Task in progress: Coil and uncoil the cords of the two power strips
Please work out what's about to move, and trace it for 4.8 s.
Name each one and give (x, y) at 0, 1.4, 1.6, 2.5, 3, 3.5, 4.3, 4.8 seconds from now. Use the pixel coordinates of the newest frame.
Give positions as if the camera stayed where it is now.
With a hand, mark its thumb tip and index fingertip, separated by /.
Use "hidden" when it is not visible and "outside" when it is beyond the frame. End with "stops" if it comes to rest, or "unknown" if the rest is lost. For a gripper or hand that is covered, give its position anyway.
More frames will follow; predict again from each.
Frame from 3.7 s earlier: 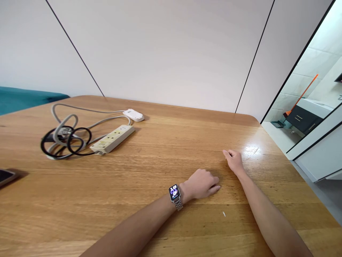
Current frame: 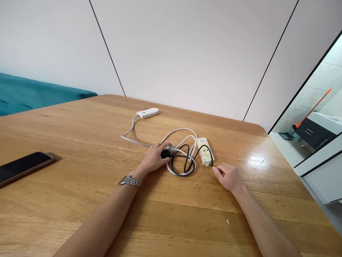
left hand: (168, 157)/(171, 145) (184, 161)/(185, 149) (188, 155)/(185, 145) (189, 156)/(188, 154) (173, 147)/(169, 144) unknown
right hand: (214, 168)/(214, 174) (201, 164)/(201, 157) (200, 167)/(200, 160) (198, 168)/(199, 165) (197, 170)/(199, 170) (197, 177)/(202, 182) (195, 178)/(201, 180) (190, 180)/(195, 168)

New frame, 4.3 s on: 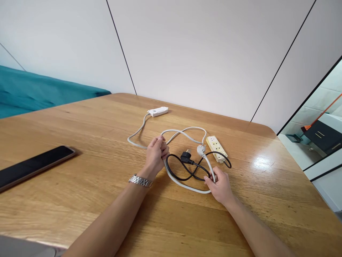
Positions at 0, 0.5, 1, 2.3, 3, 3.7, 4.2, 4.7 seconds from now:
cream power strip with black cord: (216, 148) (216, 148) (216, 148) (216, 148) (226, 154) (266, 159) (265, 154) (266, 161)
white power strip with gray cord: (158, 111) (160, 110) (165, 110) (162, 111) (165, 110) stops
left hand: (165, 136)/(163, 141) (156, 128)/(156, 131) unknown
right hand: (205, 177)/(211, 180) (201, 178)/(205, 168) (184, 201)/(189, 168) (207, 172)/(203, 166) (232, 168)/(235, 177) (218, 159)/(218, 158) (253, 155)/(258, 165) (234, 138)/(233, 150)

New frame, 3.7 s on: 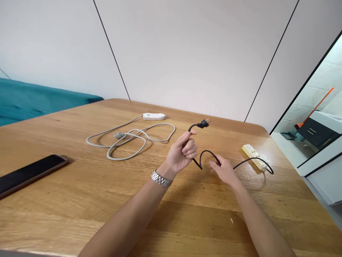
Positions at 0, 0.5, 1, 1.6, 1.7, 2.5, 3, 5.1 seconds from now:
cream power strip with black cord: (254, 157) (254, 153) (254, 159) (249, 156) (249, 154) (218, 170) (228, 167) (254, 165)
left hand: (189, 133)/(192, 134) (166, 118)/(174, 118) (197, 126)/(195, 137) (176, 111)/(175, 127) (158, 109)/(156, 121) (222, 139)/(216, 147) (230, 153)/(225, 155) (138, 129)/(132, 136)
right hand: (211, 160)/(211, 159) (245, 154)/(250, 164) (224, 139)/(224, 150) (210, 163)/(216, 172) (220, 163)/(226, 170) (209, 152)/(209, 150) (228, 139)/(231, 155) (255, 161)/(255, 158)

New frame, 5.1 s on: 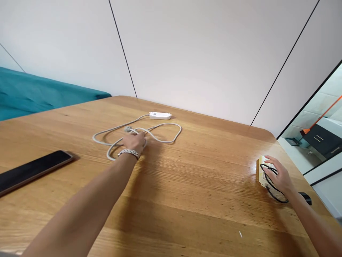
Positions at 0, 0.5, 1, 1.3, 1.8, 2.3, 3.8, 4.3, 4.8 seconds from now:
cream power strip with black cord: (264, 172) (273, 170) stops
white power strip with gray cord: (160, 116) (167, 116) (166, 116) (164, 116) (165, 115) (166, 116) (168, 127) (199, 140) (202, 142)
left hand: (146, 129)/(140, 135) (229, 133)/(226, 152) unknown

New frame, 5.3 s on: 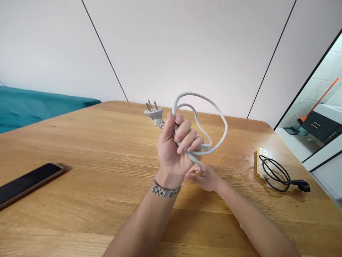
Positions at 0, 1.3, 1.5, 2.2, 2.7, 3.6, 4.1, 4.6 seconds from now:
white power strip with gray cord: (185, 148) (234, 179) (228, 171) (231, 230) (220, 188) (218, 170) (215, 170) (236, 157)
left hand: (167, 107)/(178, 125) (235, 156)/(220, 156) (234, 150)/(224, 153) (254, 189)/(233, 188) (227, 139)/(212, 150) (213, 134)/(206, 136) (210, 142)/(204, 143) (217, 152)/(212, 144)
right hand: (187, 174)/(189, 179) (229, 140)/(225, 142) (229, 140)/(226, 146) (232, 145)/(227, 137) (233, 137)/(237, 140) (212, 151)/(222, 143) (209, 160)/(218, 152) (234, 148)/(245, 144)

